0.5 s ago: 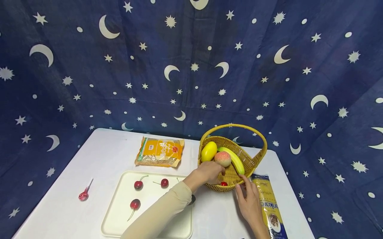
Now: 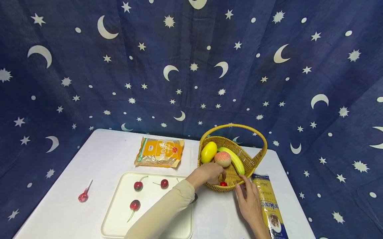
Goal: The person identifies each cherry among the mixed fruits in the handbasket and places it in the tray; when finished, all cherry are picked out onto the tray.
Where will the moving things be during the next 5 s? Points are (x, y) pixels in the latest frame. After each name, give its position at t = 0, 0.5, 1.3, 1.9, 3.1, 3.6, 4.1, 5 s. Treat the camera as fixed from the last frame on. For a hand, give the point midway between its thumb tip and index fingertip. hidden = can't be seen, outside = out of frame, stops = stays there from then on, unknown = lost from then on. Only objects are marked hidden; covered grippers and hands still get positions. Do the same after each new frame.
red cherry: (223, 185) (223, 185) (223, 184) (223, 181) (223, 169) (208, 167) (180, 177) (156, 201)
left hand: (223, 184) (222, 184) (225, 184) (224, 182) (223, 171) (208, 168) (181, 178) (155, 204)

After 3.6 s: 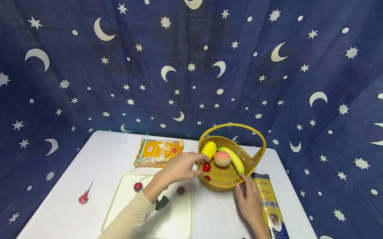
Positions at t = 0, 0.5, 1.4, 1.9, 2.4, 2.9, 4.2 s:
red cherry: (206, 167) (179, 177) (155, 201) (155, 206) (158, 207) stops
left hand: (207, 168) (179, 178) (155, 205) (154, 209) (164, 193) (199, 176) (215, 183)

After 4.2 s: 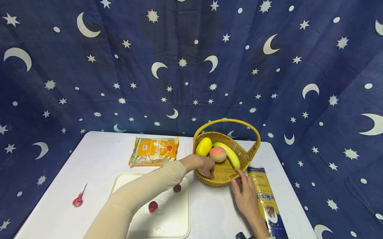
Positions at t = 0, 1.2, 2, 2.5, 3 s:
red cherry: hidden (209, 165) (184, 169) (170, 181) (171, 195)
left hand: (211, 180) (213, 169) (190, 174) (174, 187) (176, 200)

